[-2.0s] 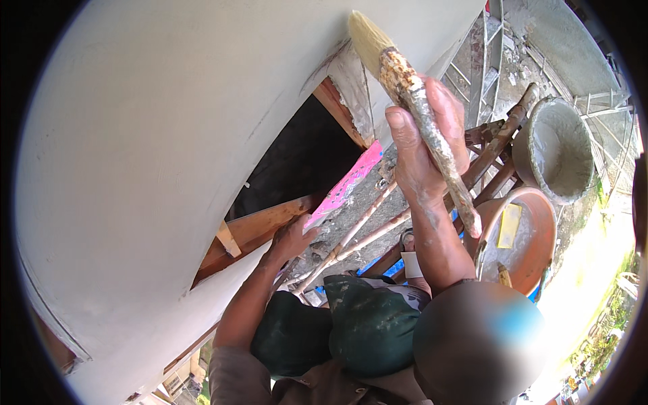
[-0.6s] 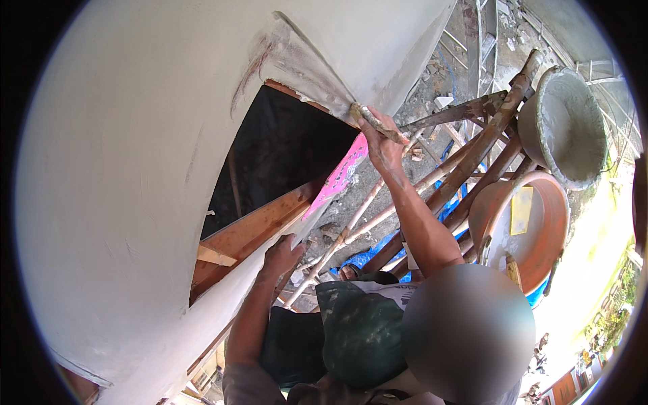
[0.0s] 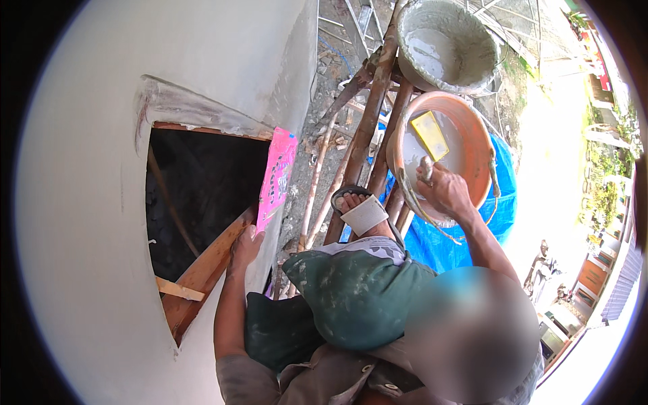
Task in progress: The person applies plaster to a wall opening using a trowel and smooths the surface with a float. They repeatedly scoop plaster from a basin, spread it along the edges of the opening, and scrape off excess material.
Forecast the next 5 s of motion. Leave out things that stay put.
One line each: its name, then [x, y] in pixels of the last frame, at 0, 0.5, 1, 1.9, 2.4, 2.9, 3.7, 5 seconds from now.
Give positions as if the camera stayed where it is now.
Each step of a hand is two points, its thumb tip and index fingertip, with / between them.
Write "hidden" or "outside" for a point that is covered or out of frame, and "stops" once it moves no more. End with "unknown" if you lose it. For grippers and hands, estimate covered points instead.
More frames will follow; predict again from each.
plaster-stained wooden-handled brush: [426, 170] [414, 150] [414, 150] hidden hidden hidden hidden hidden
white rectangular plastering float: hidden hidden hidden [297, 390] [297, 390] [297, 390] [303, 369] [270, 312]
yellow sponge float with wooden grip: [429, 135] [449, 136] [434, 136] hidden hidden hidden hidden [431, 143]
left hand: [261, 232]/[254, 227] [252, 241]/[240, 231] [267, 256]/[254, 243] [306, 365]/[313, 364] [307, 340]/[310, 346] [304, 377]/[308, 381] [301, 369]/[302, 375] [294, 304]/[291, 298]
right hand: [423, 184]/[423, 172] [416, 140]/[423, 127] [431, 124]/[433, 123] [221, 158]/[222, 138] [199, 143]/[203, 121] [232, 141]/[234, 129] [274, 118]/[287, 99] [265, 288]/[263, 257]

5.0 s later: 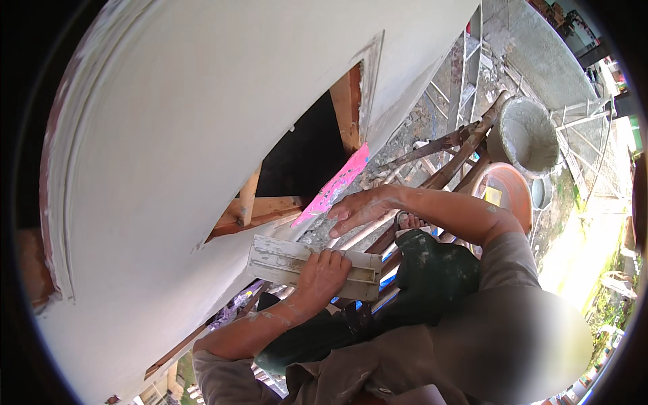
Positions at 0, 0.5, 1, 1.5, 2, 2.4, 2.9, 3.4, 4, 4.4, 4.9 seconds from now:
white rectangular plastering float: [314, 268] [437, 152] [406, 145] [387, 147] [387, 146] [385, 146] [379, 143] [392, 151] [385, 145] [393, 138] [408, 111]
left hand: [339, 273]/[341, 266] [399, 223]/[416, 202] [375, 146]/[383, 150] [367, 145]/[374, 149] [368, 146]/[375, 147] [365, 141]/[371, 144] [354, 137]/[362, 140] [365, 146]/[373, 148] [365, 145]/[374, 149] [367, 142]/[375, 145] [369, 128]/[377, 132]
right hand: [334, 239]/[334, 221] [442, 156]/[434, 147] [418, 149]/[411, 135] [404, 163]/[396, 135] [402, 151]/[395, 133] [404, 152]/[394, 129] [414, 145]/[403, 119] [417, 155]/[406, 130] [398, 152]/[394, 134] [403, 138]/[397, 125] [416, 114]/[413, 111]

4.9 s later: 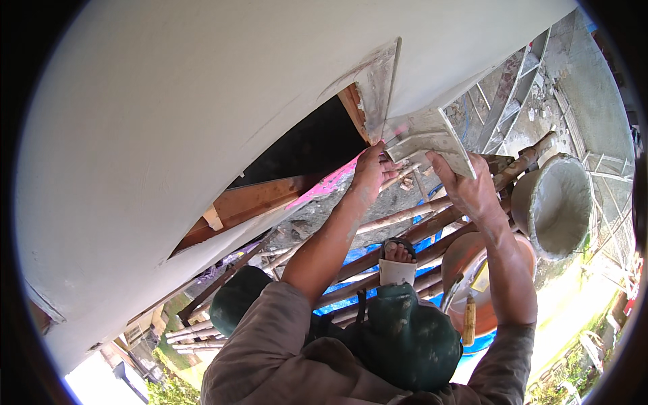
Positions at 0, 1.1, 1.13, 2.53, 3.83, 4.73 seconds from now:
white rectangular plastering float: [429, 142] [443, 136] [443, 136] [473, 152] [476, 227] [312, 236]
yellow sponge float with wooden grip: [482, 277] [482, 277] [482, 277] [482, 277] [482, 277] [497, 269]
left hand: [380, 142]/[390, 146] [391, 151]/[393, 152] [391, 150]/[393, 151] [415, 163]/[415, 157] [417, 189]/[426, 182] [300, 213]/[304, 197]
right hand: [434, 160]/[432, 151] [450, 153]/[448, 144] [450, 152]/[448, 143] [481, 176]/[481, 159] [497, 299]/[511, 260] [501, 271]/[516, 259]

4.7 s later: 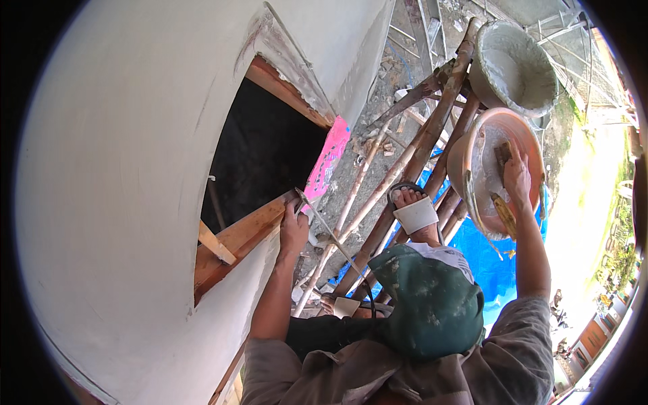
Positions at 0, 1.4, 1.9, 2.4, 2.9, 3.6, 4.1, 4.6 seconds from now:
white rectangular plastering float: [324, 228] [289, 261] [291, 246] [293, 262] [304, 231] [296, 241] [305, 230] [294, 257]
yellow sponge float with wooden grip: [504, 160] [350, 69] [362, 57] [324, 100] [499, 0] [504, 78] [524, 65] [328, 101]
left hand: [301, 213]/[298, 198] [288, 279]/[280, 262] [296, 263]/[283, 250] [296, 274]/[286, 259] [303, 250]/[296, 233] [294, 252]/[288, 236] [298, 248]/[292, 231] [293, 270]/[285, 254]
right hand: [509, 159]/[515, 142] [349, 62]/[353, 66] [358, 50]/[360, 54] [340, 83]/[339, 86] outside [505, 63]/[499, 67] [504, 47]/[498, 49] [333, 104]/[336, 96]

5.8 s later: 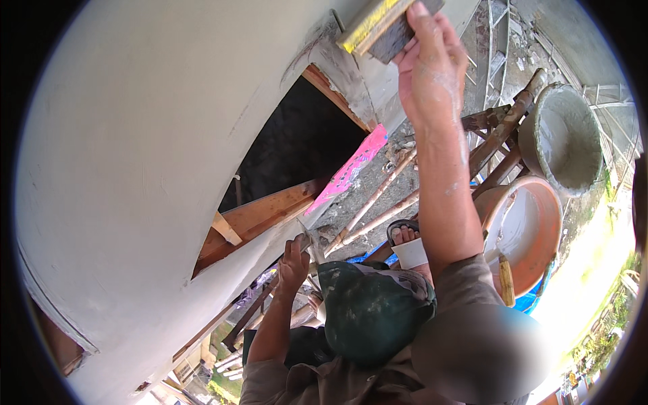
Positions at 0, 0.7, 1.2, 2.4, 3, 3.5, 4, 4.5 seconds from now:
white rectangular plastering float: [310, 243] [362, 194] [371, 170] [366, 198] [381, 100] [378, 80] [381, 78] [383, 85]
yellow sponge float with wooden grip: [385, 22] [521, 239] [521, 241] hidden [512, 245] stops
left hand: [302, 253]/[301, 236] [350, 205]/[347, 180] [361, 183]/[355, 157] [366, 209]/[352, 186] [380, 132]/[363, 101] [403, 101]/[359, 64] [401, 95]/[361, 59] [404, 106]/[367, 69]
right hand: [423, 18]/[417, 21] [529, 231]/[542, 215] [521, 213]/[519, 218] [446, 167]/[440, 121] [419, 169]/[416, 124] [398, 116]/[395, 86] [399, 112]/[395, 84] [403, 122]/[400, 94]

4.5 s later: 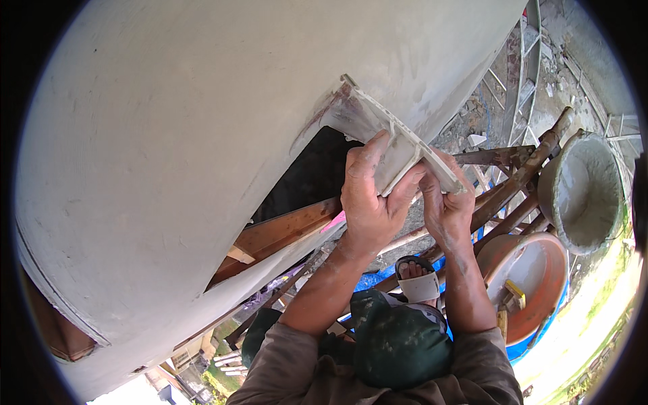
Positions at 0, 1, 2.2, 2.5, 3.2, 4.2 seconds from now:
white rectangular plastering float: [401, 142] [407, 158] stops
left hand: [419, 168]/[384, 132] [417, 173]/[397, 148] stops
right hand: [419, 176]/[418, 149] [419, 180]/[417, 162] stops

